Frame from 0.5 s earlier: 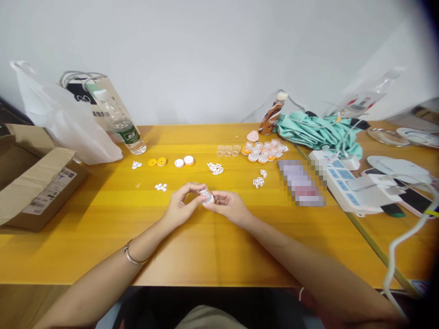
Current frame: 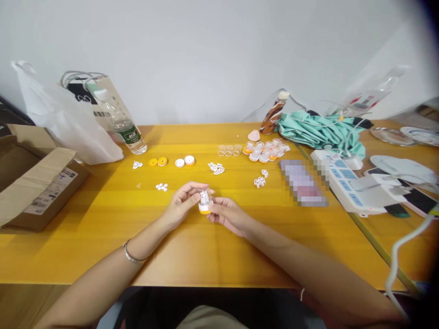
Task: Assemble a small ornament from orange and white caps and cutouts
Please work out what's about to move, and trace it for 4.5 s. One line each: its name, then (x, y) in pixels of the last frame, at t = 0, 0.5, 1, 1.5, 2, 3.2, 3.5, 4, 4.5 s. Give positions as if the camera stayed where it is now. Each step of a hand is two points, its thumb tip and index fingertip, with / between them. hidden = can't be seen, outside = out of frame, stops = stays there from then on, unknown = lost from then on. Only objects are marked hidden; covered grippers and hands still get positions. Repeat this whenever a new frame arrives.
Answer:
orange and white cap base with white cutout figure: (204, 207) (204, 206) (206, 203) (214, 192) (211, 199) (216, 199) (218, 203) (210, 200) (207, 198)
clear plastic dome cover: (204, 197) (204, 196) (201, 191) (192, 187) stops
left hand: (201, 195)/(206, 187) (199, 191)/(208, 188) (202, 195)/(202, 186) (197, 193)/(195, 179) (207, 202)/(201, 210) (192, 189)/(193, 209) (195, 197)/(197, 195) (205, 208)/(207, 203) (206, 202)/(200, 201)
right hand: (207, 206)/(203, 207) (207, 206)/(203, 206) (203, 211)/(201, 199) (214, 196)/(213, 186) (211, 210)/(207, 192) (219, 203)/(209, 193) (223, 209)/(211, 197) (209, 212)/(205, 203) (211, 202)/(209, 195)

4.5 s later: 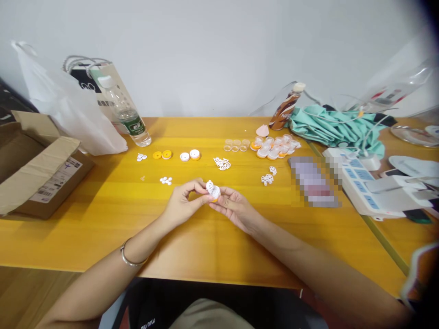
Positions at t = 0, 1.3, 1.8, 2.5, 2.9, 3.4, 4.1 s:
clear plastic dome cover: (198, 183) (198, 183) (198, 183) (197, 179) (206, 187) (209, 187) (204, 188)
left hand: (212, 198)/(206, 196) (211, 201)/(203, 185) (203, 195)/(205, 173) (200, 185)/(196, 170) (208, 194)/(208, 180) (211, 194)/(212, 180) (211, 192)/(206, 182)
right hand: (218, 198)/(216, 191) (220, 197)/(212, 192) (222, 190)/(215, 185) (219, 190)/(213, 187) (219, 193)/(212, 187) (218, 192)/(213, 188) (214, 202)/(218, 193)

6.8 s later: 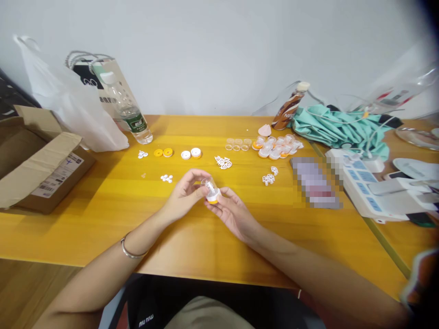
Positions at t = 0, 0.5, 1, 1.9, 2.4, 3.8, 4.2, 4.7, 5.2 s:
left hand: (205, 185)/(210, 174) (210, 197)/(213, 184) (208, 196)/(207, 167) (210, 181)/(213, 174) (212, 186)/(211, 174) (218, 197)/(224, 185) (218, 200)/(220, 186) (218, 199)/(222, 187) (219, 200)/(219, 187)
right hand: (218, 196)/(219, 193) (213, 206)/(220, 197) (218, 198)/(220, 195) (219, 194)/(222, 192) (218, 196)/(222, 193) stops

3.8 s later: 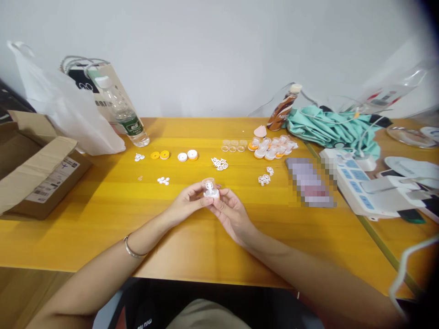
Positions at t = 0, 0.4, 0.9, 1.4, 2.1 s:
right hand: (215, 200)/(220, 195) (213, 203)/(222, 195) (215, 200)/(219, 193) (214, 200)/(218, 193) (213, 197)/(213, 186)

